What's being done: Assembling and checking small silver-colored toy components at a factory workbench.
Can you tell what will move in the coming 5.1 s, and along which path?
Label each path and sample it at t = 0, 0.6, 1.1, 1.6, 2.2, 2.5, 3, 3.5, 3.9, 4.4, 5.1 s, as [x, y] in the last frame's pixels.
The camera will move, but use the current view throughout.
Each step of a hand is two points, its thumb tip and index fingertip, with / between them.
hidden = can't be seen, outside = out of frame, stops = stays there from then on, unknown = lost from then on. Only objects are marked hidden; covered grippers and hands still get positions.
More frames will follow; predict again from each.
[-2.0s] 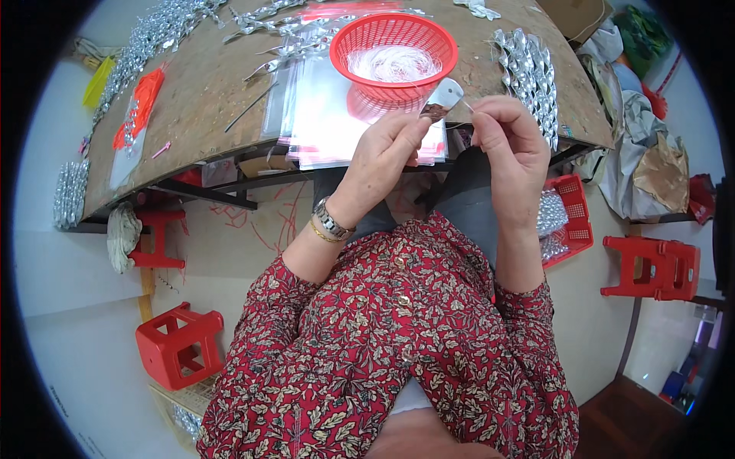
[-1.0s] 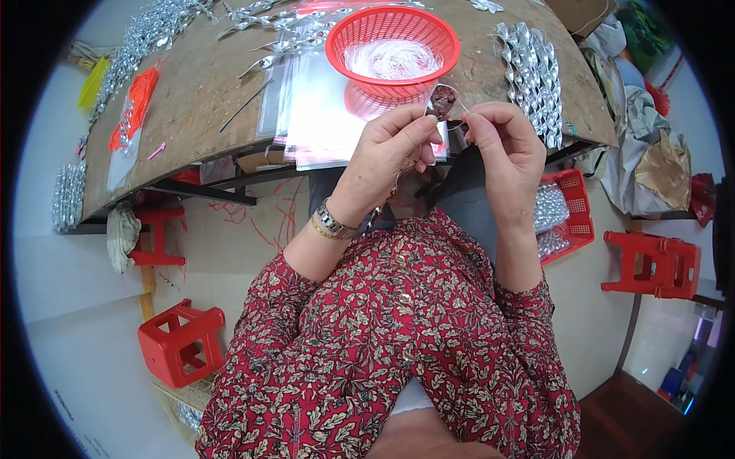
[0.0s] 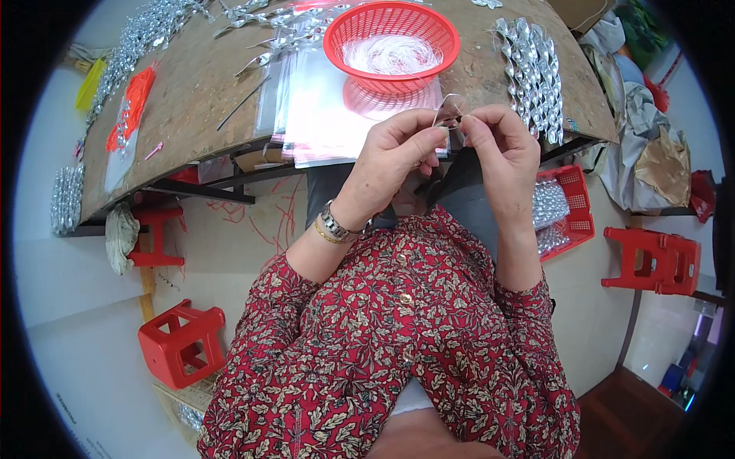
silver twisted spiral strip: [447, 124] [447, 144] [429, 169] [428, 165] [420, 145] [426, 107] [377, 84] [352, 110] [344, 97] stops
thin white string with small clip: [451, 96] [462, 116] [465, 128] [456, 124] [457, 42] [421, 77] [386, 114] [366, 137] [372, 138] [386, 136] [437, 130]
left hand: [436, 132]/[447, 125] [449, 152]/[454, 137] [443, 128]/[457, 128] [445, 117]/[453, 120] [383, 7]/[399, 7] outside [387, 16]/outside [307, 94]/[314, 96] [282, 93]/[286, 94] [321, 102]/[328, 104] [401, 122]/[410, 111]
right hand: [470, 122]/[468, 120] [472, 128]/[478, 114] [474, 136]/[475, 133] [463, 134]/[461, 134] [522, 74]/[501, 69] [603, 76]/[586, 79] [458, 99]/[457, 87] [412, 155]/[404, 135] [457, 174]/[447, 167] [457, 165]/[449, 155] [442, 141]/[443, 138]

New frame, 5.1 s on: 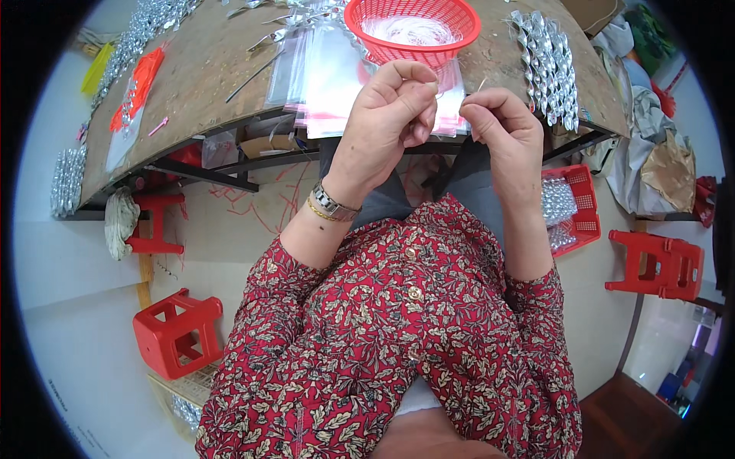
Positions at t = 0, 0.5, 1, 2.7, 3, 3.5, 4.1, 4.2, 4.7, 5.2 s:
thin white string with small clip: [462, 98] [449, 110] [456, 115] [460, 129] [461, 136] [460, 122] [462, 125] [461, 128] [458, 132] [454, 129]
left hand: [426, 86]/[435, 77] [440, 98]/[442, 82] [443, 114]/[449, 109] [442, 119]/[449, 122] [444, 127]/[449, 131] [442, 116]/[449, 119] [440, 116]/[447, 119] [442, 120]/[448, 122] [442, 130]/[445, 129] [438, 119]/[445, 122]
right hand: [466, 109]/[467, 106] [456, 111]/[454, 101] [465, 109]/[461, 105] [439, 136]/[434, 98] [437, 142]/[434, 104] [445, 136]/[454, 110] [445, 137]/[448, 107] [445, 138]/[448, 107] [440, 142]/[446, 115] [447, 138]/[454, 112]

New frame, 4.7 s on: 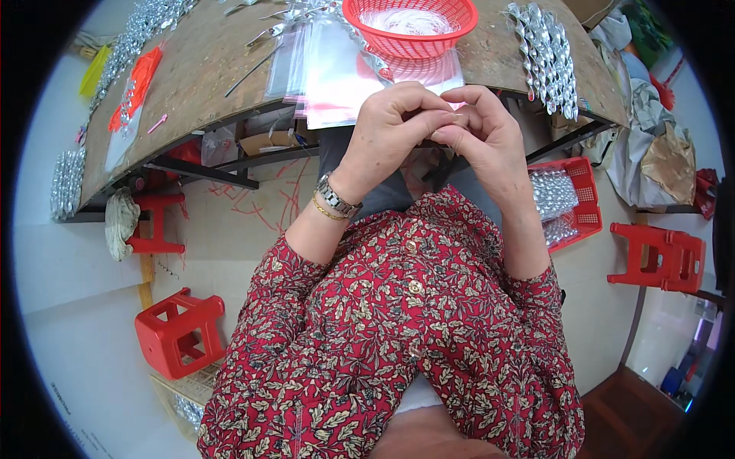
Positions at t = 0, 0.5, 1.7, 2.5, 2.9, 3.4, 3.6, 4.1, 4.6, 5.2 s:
thin white string with small clip: [458, 118] [454, 116] [452, 114] [448, 110] [449, 113] [461, 106] [461, 102] [465, 102] [471, 96] [475, 98]
left hand: [443, 117]/[446, 116] [439, 106]/[446, 109] [440, 120]/[444, 120] [437, 115]/[444, 114] [443, 121]/[449, 117] [449, 114]/[455, 114] [448, 102]/[458, 102] [450, 98]/[457, 104] [452, 105]/[451, 103] [456, 98]/[460, 91]
right hand: [441, 128]/[446, 102] [448, 124]/[454, 99] [444, 129]/[446, 109] [454, 115]/[451, 109] [457, 114]/[453, 110] [469, 99]/[466, 100] [474, 96]/[470, 98] [483, 85]/[471, 88] [493, 78]/[479, 88] [486, 90]/[489, 97]

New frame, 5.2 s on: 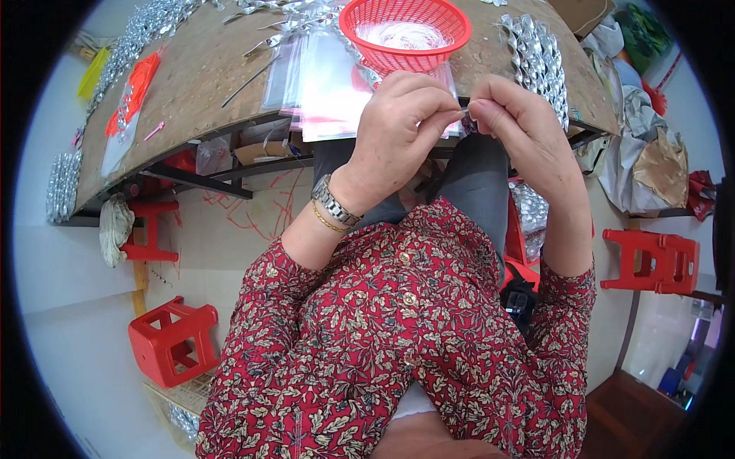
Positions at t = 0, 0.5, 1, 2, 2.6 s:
thin white string with small clip: [466, 112] [467, 101] [453, 86] [429, 96] [433, 103]
left hand: [448, 112]/[452, 106] [438, 102]/[447, 100] [424, 94]/[429, 97] [423, 105]/[431, 105] [421, 103]/[429, 109]
right hand: [477, 104]/[480, 112] [491, 99]/[482, 103] [486, 99]/[480, 99] [442, 129]/[445, 124] [441, 126]/[441, 121]

